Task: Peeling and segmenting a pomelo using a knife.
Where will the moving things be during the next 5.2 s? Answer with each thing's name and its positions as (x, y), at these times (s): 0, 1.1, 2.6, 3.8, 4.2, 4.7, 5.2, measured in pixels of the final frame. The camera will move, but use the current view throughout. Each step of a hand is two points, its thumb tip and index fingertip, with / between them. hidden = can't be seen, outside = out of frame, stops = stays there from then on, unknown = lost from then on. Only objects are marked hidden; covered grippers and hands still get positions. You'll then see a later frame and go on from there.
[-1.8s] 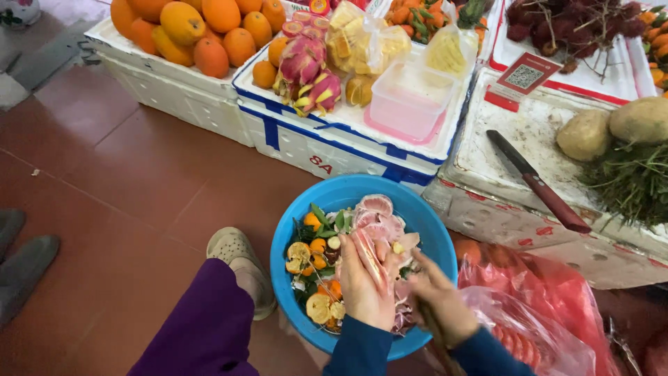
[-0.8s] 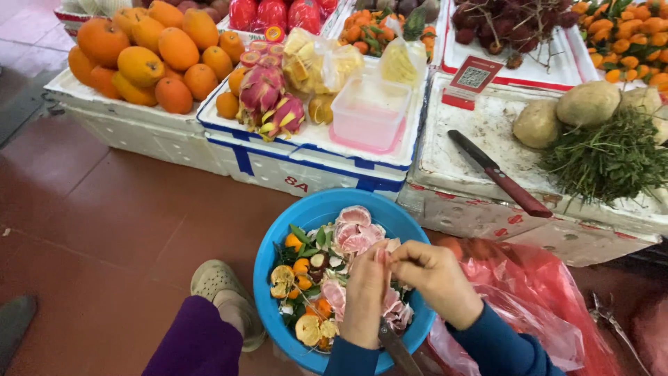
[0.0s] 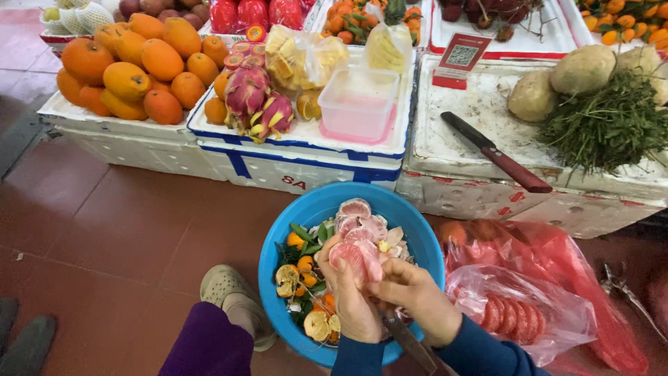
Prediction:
pink pomelo segment: (357, 259) (343, 268) (388, 251) (385, 258) (389, 258) (376, 258) (372, 261)
left hand: (331, 259)/(339, 235) (323, 250)/(328, 238) (379, 256)/(380, 233) (366, 248)/(388, 240) (378, 247)/(391, 240) (357, 243)/(370, 240) (342, 250)/(363, 235)
right hand: (379, 280)/(376, 285) (399, 294)/(401, 260) (417, 237)/(412, 243) (408, 244)/(404, 251) (399, 254)/(401, 260) (392, 280)/(393, 282) (389, 282)/(391, 277)

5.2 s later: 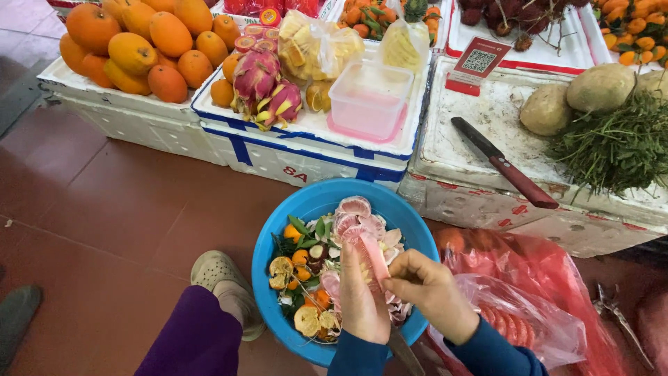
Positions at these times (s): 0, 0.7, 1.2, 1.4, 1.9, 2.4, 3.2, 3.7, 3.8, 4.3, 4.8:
pink pomelo segment: (373, 261) (385, 271) (376, 269) (364, 268) (339, 262) (346, 254) (371, 265) (374, 272) (373, 274) (366, 266) (367, 270)
left hand: (343, 247)/(365, 235) (364, 244)/(380, 242) (358, 246)/(374, 241) (341, 244)/(354, 232) (303, 245)/(327, 225) (309, 244)/(334, 226) (362, 246)/(357, 233) (360, 243)/(368, 241) (358, 243)/(371, 241) (354, 241)/(358, 238) (352, 242)/(359, 238)
right hand: (387, 284)/(390, 279) (418, 242)/(422, 238) (411, 252)/(409, 251) (407, 263)/(406, 262) (394, 298)/(399, 272) (377, 302)/(379, 276) (387, 254)/(381, 252) (388, 257)/(384, 257) (392, 259)/(388, 257) (379, 263)/(376, 260) (383, 257)/(378, 251)

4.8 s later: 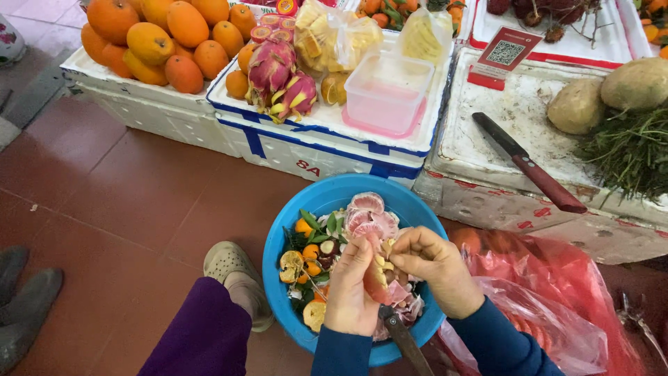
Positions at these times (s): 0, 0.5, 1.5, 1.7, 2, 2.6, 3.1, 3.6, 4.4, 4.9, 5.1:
pink pomelo segment: (378, 272) (374, 261) (374, 255) (373, 258) (375, 258) (368, 262) (369, 264) (366, 269) (362, 264) stops
dark knife with brown handle: (402, 338) (402, 338) (402, 338) (402, 338) (402, 338) (402, 338) (402, 338) (402, 338) (402, 338) (402, 338) (409, 325)
left hand: (363, 242)/(371, 238) (364, 240)/(360, 232) (371, 242)/(368, 230) (360, 245)/(355, 234) (356, 238)/(356, 227) (348, 238)/(359, 225) (352, 236)/(358, 224) (352, 237)/(354, 230) (324, 245)/(353, 237) (327, 237)/(343, 216) (334, 236)/(356, 227)
right hand: (395, 259)/(390, 252) (392, 261)/(391, 255) (387, 272)/(395, 268) (389, 260)/(398, 257) (395, 269)/(392, 266) (395, 270)/(392, 271) (396, 270)/(390, 269) (384, 286)/(386, 279) (380, 274)/(371, 254) (385, 303)/(393, 272) (383, 327)/(389, 295)

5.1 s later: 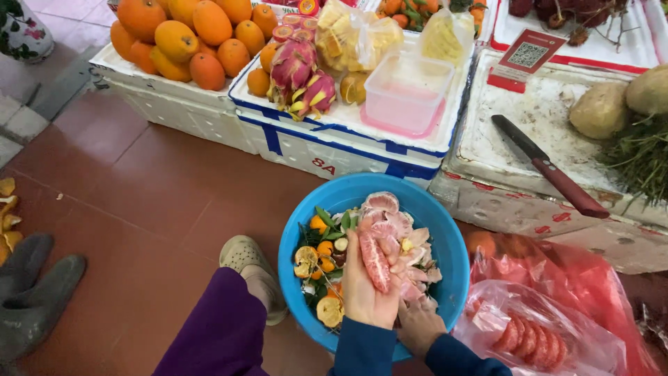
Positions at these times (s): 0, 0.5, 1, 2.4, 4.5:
pink pomelo segment: (374, 261) (364, 262) (361, 265) (363, 259) (388, 272)
dark knife with brown handle: (423, 323) (439, 292) (410, 318) (411, 314) (400, 309)
left hand: (348, 233)/(370, 225) (338, 239)/(363, 235) (328, 243)/(360, 249) (322, 247)/(354, 227) (373, 312)/(370, 272)
right hand: (392, 328)/(399, 297) (464, 301)/(431, 271) (426, 345)/(415, 293) (429, 352)/(429, 284) (425, 362)/(422, 295)

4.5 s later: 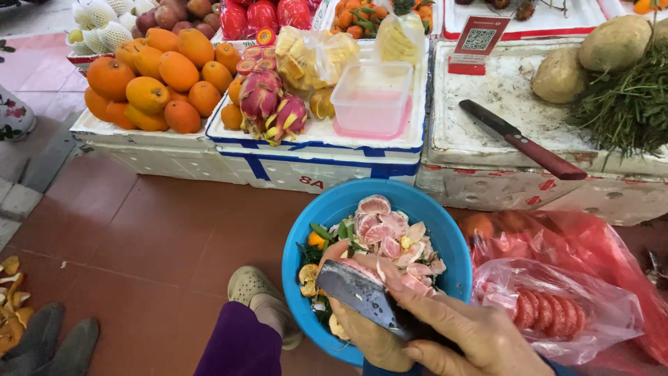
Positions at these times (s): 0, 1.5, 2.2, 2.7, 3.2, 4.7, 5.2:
pink pomelo segment: (365, 276) hidden hidden (408, 311) (356, 292) (389, 273) (519, 276)
dark knife with brown handle: (384, 309) hidden (379, 314) (435, 281) (422, 313) (398, 306) (398, 306)

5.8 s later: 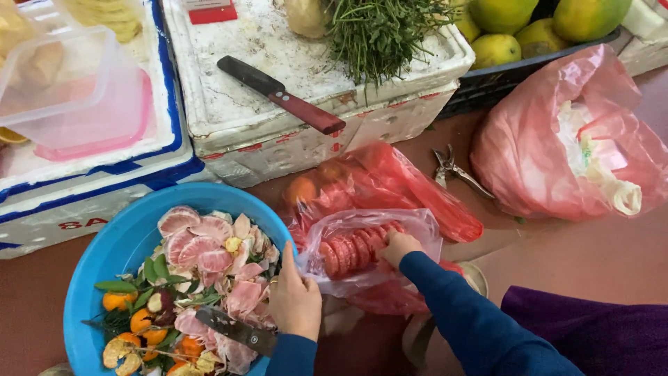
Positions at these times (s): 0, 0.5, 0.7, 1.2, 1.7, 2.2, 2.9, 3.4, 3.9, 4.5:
dark knife with brown handle: (244, 332) (244, 332) (244, 332) (244, 332) (244, 332) (219, 348) (218, 326) outside outside outside
pomelo segment with pale membrane: (214, 261) (214, 261) (214, 261) (214, 261) (214, 261) (191, 258) (106, 354) outside outside outside
left hand: (308, 278)/(288, 240) (321, 280)/(306, 245) (323, 281)/(306, 244) (319, 278)/(301, 242) (299, 269)/(271, 244) (205, 263)/(190, 267) (45, 360)/(68, 324) outside outside outside
right hand: (379, 247)/(388, 242) (402, 240)/(401, 238) (398, 235)/(399, 232) (399, 237)/(396, 228) (419, 243)/(404, 232) (256, 364)/(226, 329) (262, 307)/(245, 273) outside outside outside

